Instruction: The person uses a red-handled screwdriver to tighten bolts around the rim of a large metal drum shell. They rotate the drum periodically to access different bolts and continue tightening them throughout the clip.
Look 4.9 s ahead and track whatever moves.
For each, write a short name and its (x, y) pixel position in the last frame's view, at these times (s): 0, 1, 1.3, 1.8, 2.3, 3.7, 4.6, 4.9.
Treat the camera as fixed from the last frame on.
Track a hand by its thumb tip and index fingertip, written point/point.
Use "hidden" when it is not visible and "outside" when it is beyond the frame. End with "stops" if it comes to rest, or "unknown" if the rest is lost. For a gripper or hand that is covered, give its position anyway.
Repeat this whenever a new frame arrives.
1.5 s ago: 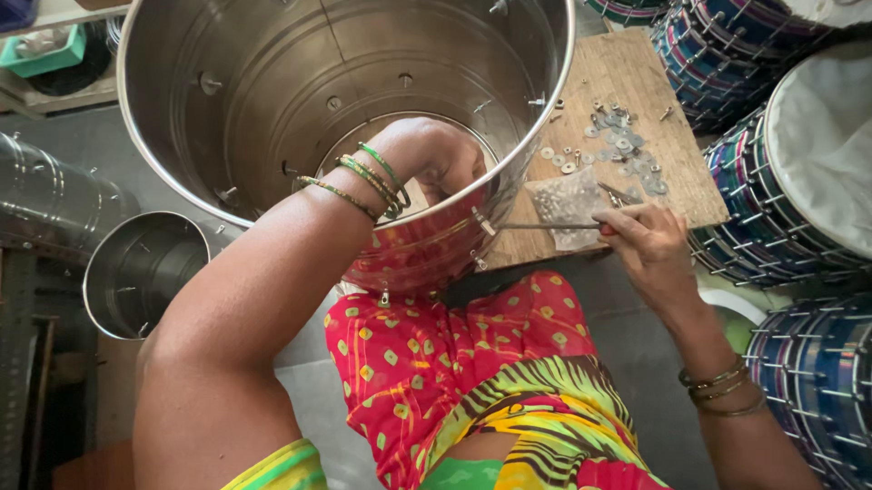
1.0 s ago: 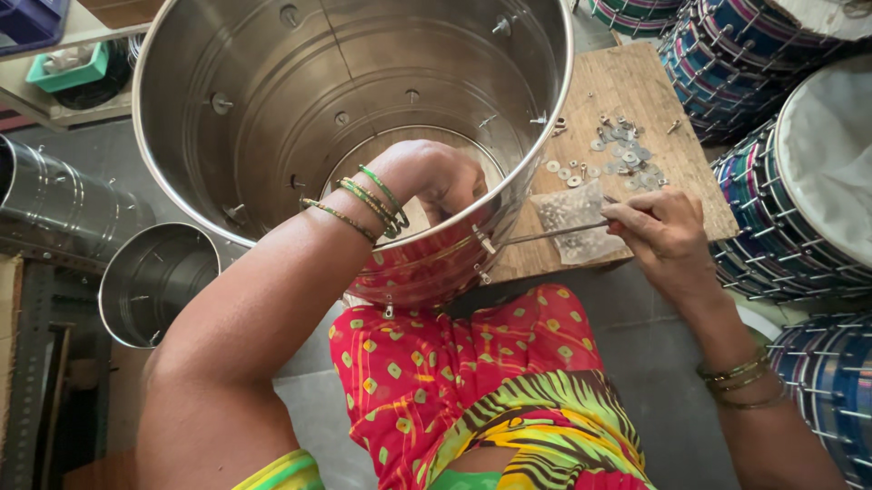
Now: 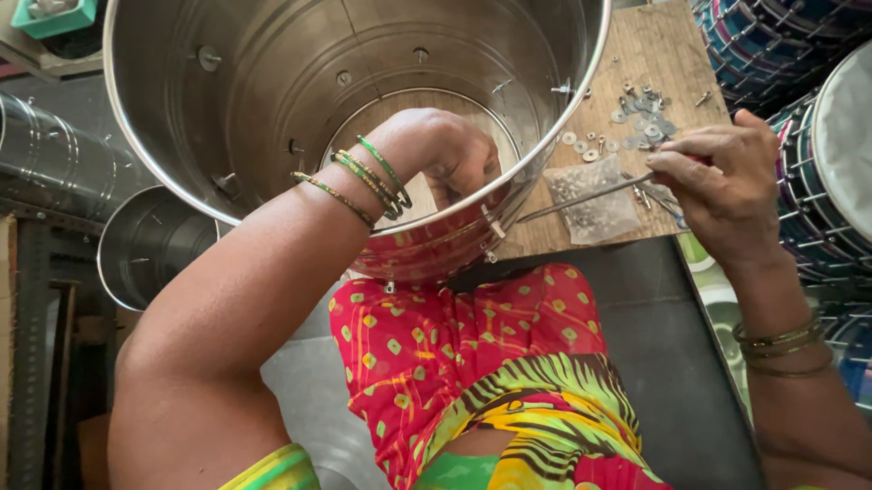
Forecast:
red-handled screwdriver: (649, 177) (632, 173) (584, 189) (525, 252) (476, 303) (564, 181) (532, 233) (507, 251)
right hand: (652, 174)/(653, 164) (625, 181)/(624, 163) (583, 194)/(582, 172) (497, 271)/(502, 270) (465, 329)/(486, 274) (541, 182)/(584, 157) (541, 241)/(543, 222) (513, 259)/(513, 246)

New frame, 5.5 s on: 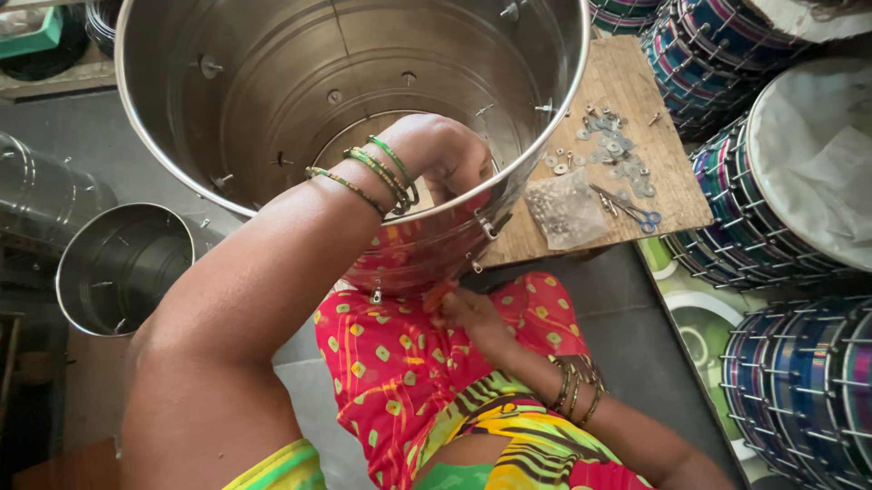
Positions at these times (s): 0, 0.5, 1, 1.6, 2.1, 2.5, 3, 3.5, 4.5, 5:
red-handled screwdriver: (447, 286) (432, 295) (443, 260) (436, 250) (428, 244) (518, 178) (561, 165) (561, 181) hidden hidden
right hand: (446, 296)/(431, 305) (426, 306)/(391, 321) (419, 316)/(392, 285) (417, 278)/(439, 287) (407, 261)/(380, 242) (499, 182)/(533, 132) (579, 141)/(638, 83) (578, 159)/(603, 134) (493, 259)/(489, 246) (474, 275)/(464, 264)

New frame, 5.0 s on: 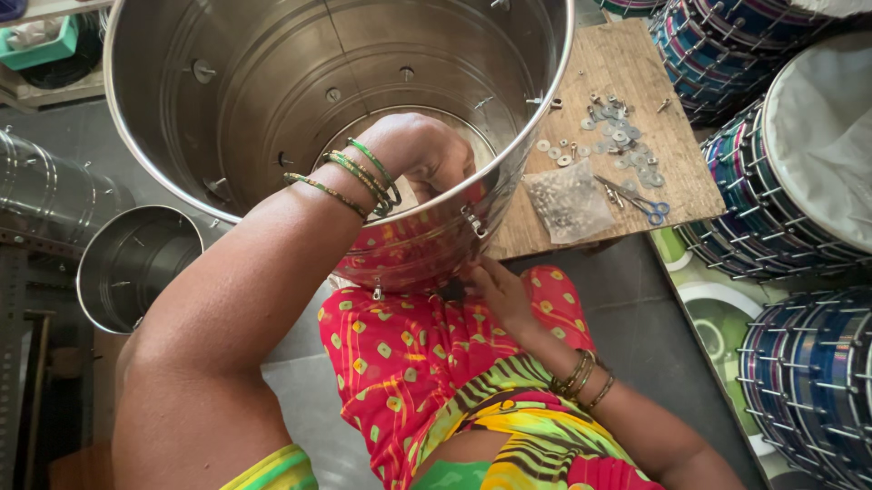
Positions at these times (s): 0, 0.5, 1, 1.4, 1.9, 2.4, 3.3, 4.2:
large steel drum shell: (357, 118) (359, 115) (365, 109) (367, 109) (376, 113) (342, 124) (355, 128) (359, 130)
red-handled screwdriver: hidden hidden (569, 279) (570, 267) (579, 262) (628, 250) (674, 217) (569, 197)
left hand: (470, 208)/(473, 208) (474, 207)/(474, 212) (554, 57)/(519, 77) (541, 64)/(533, 48) (443, 155)/(406, 173) (464, 206)/(446, 204) (479, 218)/(482, 224) (477, 216)/(481, 215)
right hand: (478, 270)/(468, 259) (469, 282)/(471, 269) (552, 295)/(554, 294) (553, 281)/(547, 283) (559, 275)/(557, 271) (633, 275)/(639, 252) (737, 226)/(786, 192) (610, 187)/(653, 133)

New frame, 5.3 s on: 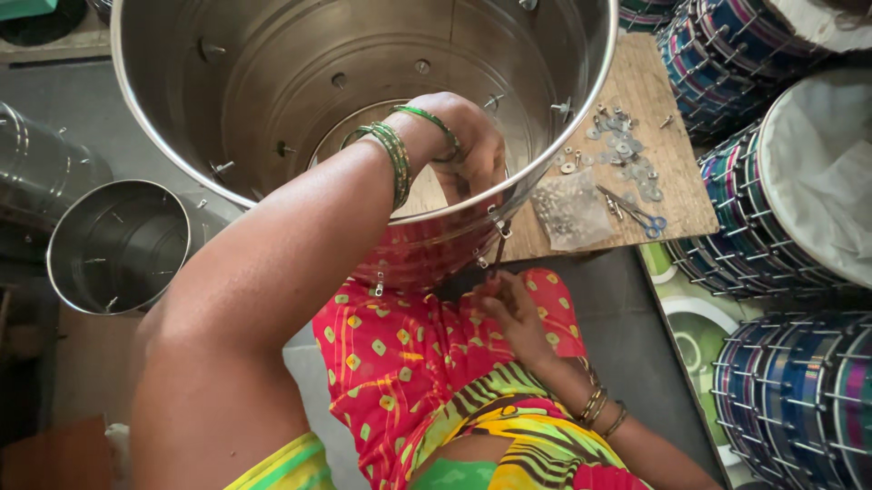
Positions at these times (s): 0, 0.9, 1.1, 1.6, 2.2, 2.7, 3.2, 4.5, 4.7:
red-handled screwdriver: (492, 276) (423, 309) (415, 301) (451, 266) (593, 152) (597, 167) (524, 240) (441, 307) (451, 279)
right hand: (490, 301)/(489, 282) (415, 342)/(399, 312) (406, 332)/(397, 298) (450, 271)/(458, 241) (572, 155)/(694, 81) (588, 172)/(621, 132) (522, 249)/(524, 236) (442, 333)/(398, 333) (435, 307)/(407, 299)

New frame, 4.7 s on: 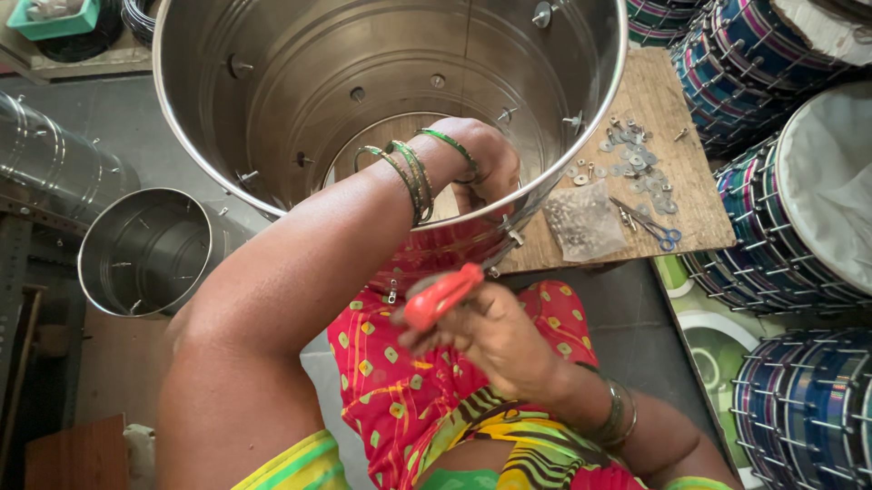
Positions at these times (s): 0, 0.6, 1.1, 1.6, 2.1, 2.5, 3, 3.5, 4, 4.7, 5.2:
large steel drum shell: (398, 120) (400, 124) (400, 124) (400, 125) (395, 121) (399, 122) (406, 107) (425, 107) (423, 123) (380, 127) (372, 122)
red-handled screwdriver: (461, 283) (491, 229) (540, 194) (581, 178) (672, 169) (620, 256) (546, 302) (546, 300) (574, 278) (702, 278) (694, 237)
left hand: (503, 218)/(498, 222) (506, 219)/(493, 222) (508, 219)/(498, 218) (509, 217)/(499, 223) (504, 222)/(495, 226) (522, 147)/(520, 150) (621, 94)/(570, 83) (612, 97)/(575, 102) (460, 134)/(431, 151) (473, 209)/(467, 208) (467, 198)/(457, 191)
right hand: (445, 310)/(418, 302) (474, 242)/(490, 274) (511, 207)/(534, 197) (561, 180)/(585, 178) (661, 157)/(689, 142) (620, 255)/(613, 252) (554, 291)/(545, 290) (555, 292)/(544, 291) (585, 279)/(588, 255) (755, 283)/(778, 253) (703, 192)/(722, 186)

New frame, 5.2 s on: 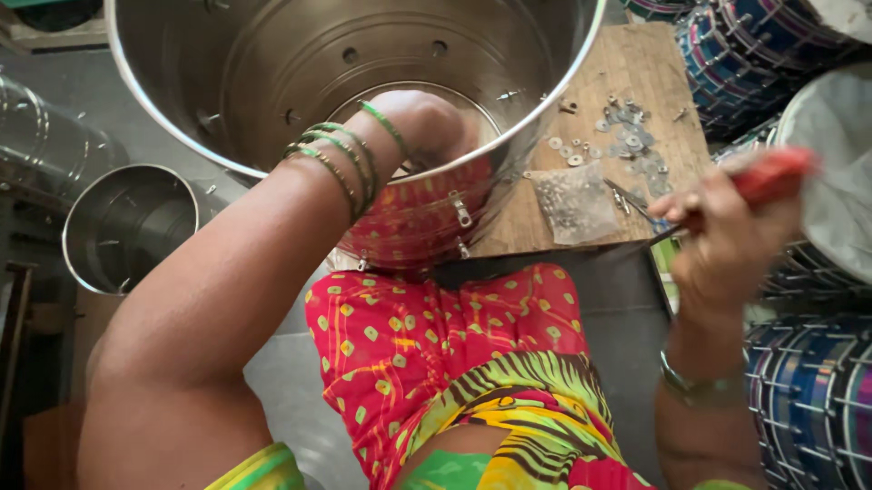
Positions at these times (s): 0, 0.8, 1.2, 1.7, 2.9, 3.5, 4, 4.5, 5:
large steel drum shell: (371, 95) (382, 93) (394, 96) (406, 106) (411, 113) (445, 83) (440, 113) (449, 98) (448, 104)
red-handled screwdriver: (695, 218) (597, 167) (604, 185) (605, 226) (561, 184) hidden hidden hidden hidden
left hand: (466, 176)/(456, 169) (461, 187)/(468, 177) (507, 126)/(499, 117) (316, 101)/(325, 127) (309, 147)/(286, 103) (343, 268)/(353, 258) (341, 258)/(353, 246) (357, 267)/(379, 253) (367, 278)/(401, 273)
right hand: (705, 170)/(725, 164) (580, 106)/(581, 125) (591, 135)/(586, 149) (599, 222)/(597, 218) (577, 78)/(570, 64) (452, 197)/(517, 167) (451, 272)/(510, 245) (481, 247)/(545, 211) (493, 241)/(554, 208)

